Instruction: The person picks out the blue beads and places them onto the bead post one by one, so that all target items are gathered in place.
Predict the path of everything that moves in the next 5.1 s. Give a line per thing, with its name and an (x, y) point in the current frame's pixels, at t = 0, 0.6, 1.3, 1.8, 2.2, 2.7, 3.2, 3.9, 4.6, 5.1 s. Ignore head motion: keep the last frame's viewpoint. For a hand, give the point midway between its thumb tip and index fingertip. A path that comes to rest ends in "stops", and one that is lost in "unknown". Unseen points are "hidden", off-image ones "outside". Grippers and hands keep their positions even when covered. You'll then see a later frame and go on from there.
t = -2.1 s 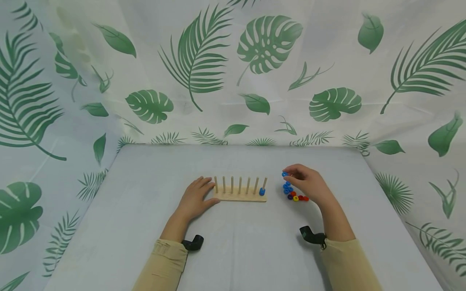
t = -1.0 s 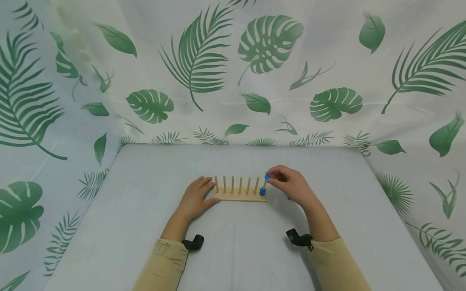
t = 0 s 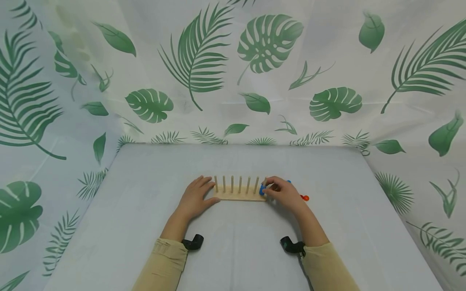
right hand: (270, 188) (270, 189) (274, 184) (291, 176) (300, 176) (297, 181) (297, 182) (297, 182) (298, 176) (292, 174)

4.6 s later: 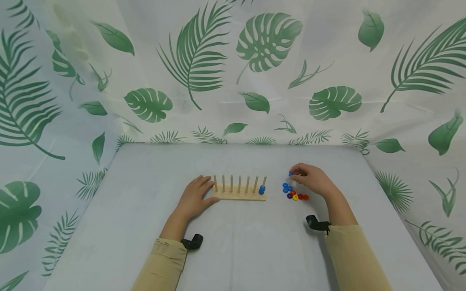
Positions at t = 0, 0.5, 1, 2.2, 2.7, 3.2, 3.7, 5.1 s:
blue bead: (291, 174) (286, 173) (275, 175) (264, 181) (263, 185) stops
right hand: (297, 175) (291, 174) (281, 175) (270, 182) (270, 185) (269, 187) (278, 182) (297, 184)

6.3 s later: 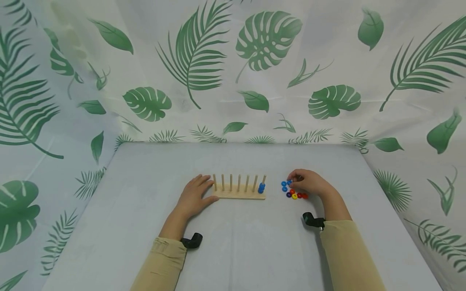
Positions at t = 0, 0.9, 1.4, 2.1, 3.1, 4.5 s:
blue bead: (289, 183) (289, 174) (281, 172) (270, 173) (264, 176) (262, 183)
right hand: (296, 183) (296, 175) (287, 172) (276, 174) (271, 178) (269, 183)

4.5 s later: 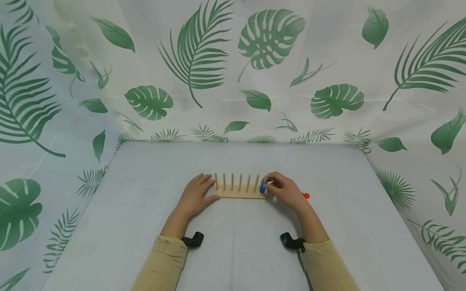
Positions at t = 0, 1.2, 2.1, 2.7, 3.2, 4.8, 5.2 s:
blue bead: (285, 183) (285, 183) (285, 183) (285, 182) (286, 180) (275, 171) (269, 173)
right hand: (271, 183) (291, 175) (294, 180) (293, 181) (293, 182) (281, 172) (276, 174)

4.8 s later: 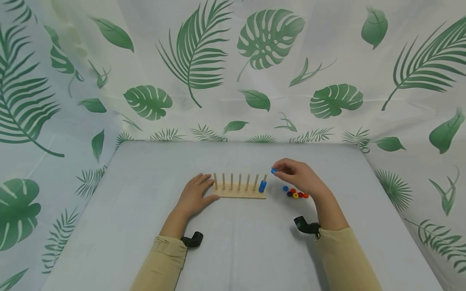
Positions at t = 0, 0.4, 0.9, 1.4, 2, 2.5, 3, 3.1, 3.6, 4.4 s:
blue bead: (274, 171) (268, 173) (265, 175) (264, 179) stops
right hand: (280, 172) (275, 174) (272, 177) (271, 181) (271, 182) (276, 180) (290, 177) (292, 178) (295, 183) (292, 185)

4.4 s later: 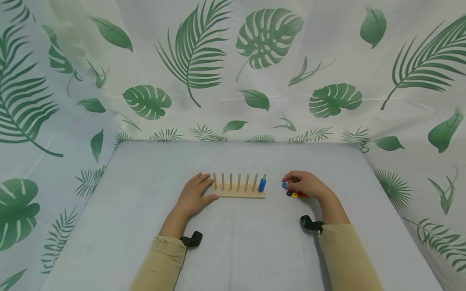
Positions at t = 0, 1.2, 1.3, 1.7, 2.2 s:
blue bead: (285, 185) (285, 180) (284, 179) (280, 174) hidden
right hand: (291, 184) (292, 181) (291, 179) (287, 175) unknown

